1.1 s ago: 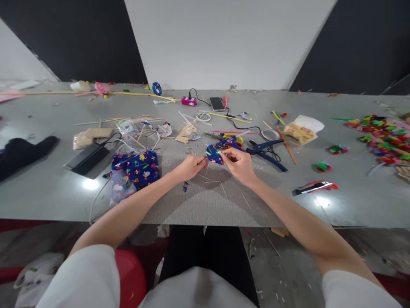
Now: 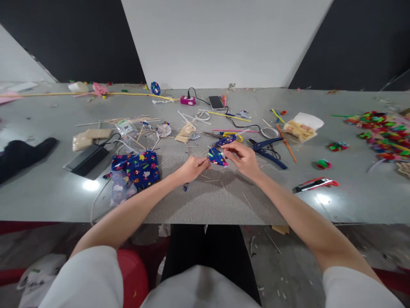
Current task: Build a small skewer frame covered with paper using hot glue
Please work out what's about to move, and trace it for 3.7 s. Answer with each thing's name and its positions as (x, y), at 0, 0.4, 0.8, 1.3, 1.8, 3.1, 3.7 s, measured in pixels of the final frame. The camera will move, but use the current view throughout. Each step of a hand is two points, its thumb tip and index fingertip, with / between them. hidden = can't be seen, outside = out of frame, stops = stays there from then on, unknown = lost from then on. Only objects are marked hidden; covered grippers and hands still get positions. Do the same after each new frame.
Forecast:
small skewer frame with blue patterned cover: (217, 157) (215, 158) (216, 158) (216, 157) (215, 158) (208, 153) (207, 155)
left hand: (210, 161)/(206, 171) (211, 161)/(206, 172) (211, 162)/(206, 173) (210, 159)/(205, 169) (211, 159)/(206, 170) (201, 149)/(201, 152) (198, 146)/(198, 149)
right hand: (224, 152)/(222, 149) (224, 158)/(219, 155) (225, 159)/(218, 157) (226, 157)/(219, 150) (224, 159)/(217, 155) (222, 155)/(218, 154) (216, 165)/(211, 159)

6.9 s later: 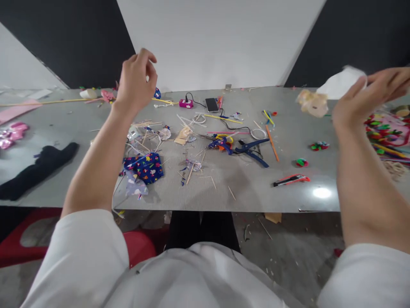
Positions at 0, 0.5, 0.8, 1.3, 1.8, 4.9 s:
white tissue: (341, 83) (310, 118) (285, 145) (228, 209) (228, 228) hidden
yellowish tissue pack: (313, 104) (295, 114) (285, 120) stops
left hand: (157, 71)/(157, 65) (179, 192)/(194, 189) (163, 192)/(170, 189) (229, 212)/(227, 197) (216, 210)/(218, 205) unknown

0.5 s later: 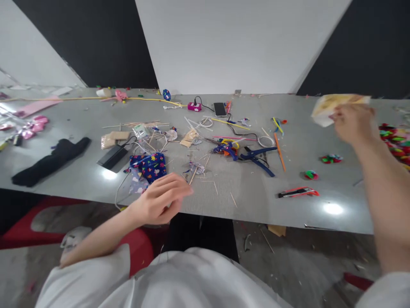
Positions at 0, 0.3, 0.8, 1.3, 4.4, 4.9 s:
white tissue: (321, 128) (292, 155) (227, 217) (226, 236) hidden (199, 204)
yellowish tissue pack: (304, 123) (294, 128) stops
left hand: (179, 194)/(193, 193) (164, 193)/(171, 191) (228, 220)/(227, 204) (215, 216)/(217, 211) unknown

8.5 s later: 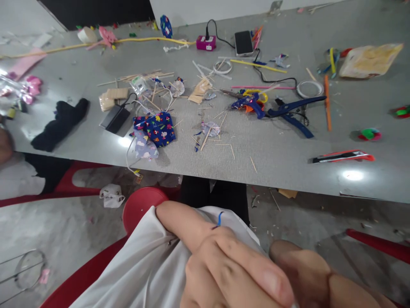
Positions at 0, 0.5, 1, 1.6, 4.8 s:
white tissue: hidden hidden (230, 188) (226, 193) (315, 221)

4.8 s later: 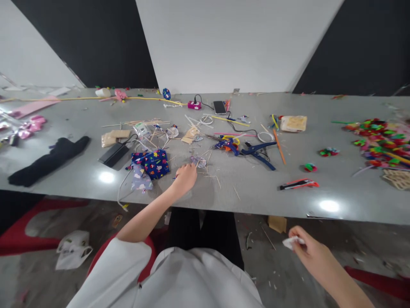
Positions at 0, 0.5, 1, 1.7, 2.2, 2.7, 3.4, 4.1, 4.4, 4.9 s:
small skewer frame with blue patterned cover: (199, 163) (196, 145) (191, 132) (202, 152) (202, 164) (201, 158) stops
white tissue: (292, 243) (298, 268) hidden hidden hidden hidden hidden hidden hidden hidden
short thin wooden skewer: (211, 176) (211, 176) (211, 176) (211, 176) (211, 176) (211, 176) (211, 176) (211, 176) (210, 176) (208, 160)
left hand: (194, 172)/(192, 172) (194, 156)/(195, 157) (191, 142)/(192, 143) (195, 147)/(194, 146) (201, 154)/(201, 156) (200, 152)/(199, 154) (201, 152)/(198, 154) (203, 154)/(202, 156) stops
right hand: (289, 241)/(292, 243) (299, 267)/(296, 263) (276, 249)/(272, 260) (228, 150)/(225, 147) (209, 165)/(209, 165) (208, 168)/(207, 166) (215, 164)/(213, 163) (210, 177)/(212, 179) (210, 176)/(212, 178) (215, 161)/(211, 159)

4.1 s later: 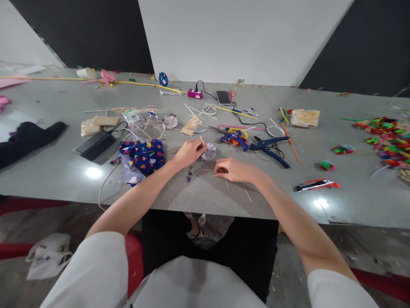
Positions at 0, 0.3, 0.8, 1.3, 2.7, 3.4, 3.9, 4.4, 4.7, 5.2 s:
short thin wooden skewer: (217, 174) (216, 173) (214, 154) (212, 158) hidden hidden hidden hidden hidden hidden
right hand: (216, 175)/(219, 177) (217, 173)/(218, 176) (224, 155)/(218, 153) (219, 157)/(212, 153) (216, 162)/(209, 156) (216, 164)/(209, 158) (219, 161)/(212, 150) (235, 142)/(239, 137) (230, 144)/(239, 140) (234, 143)/(240, 139)

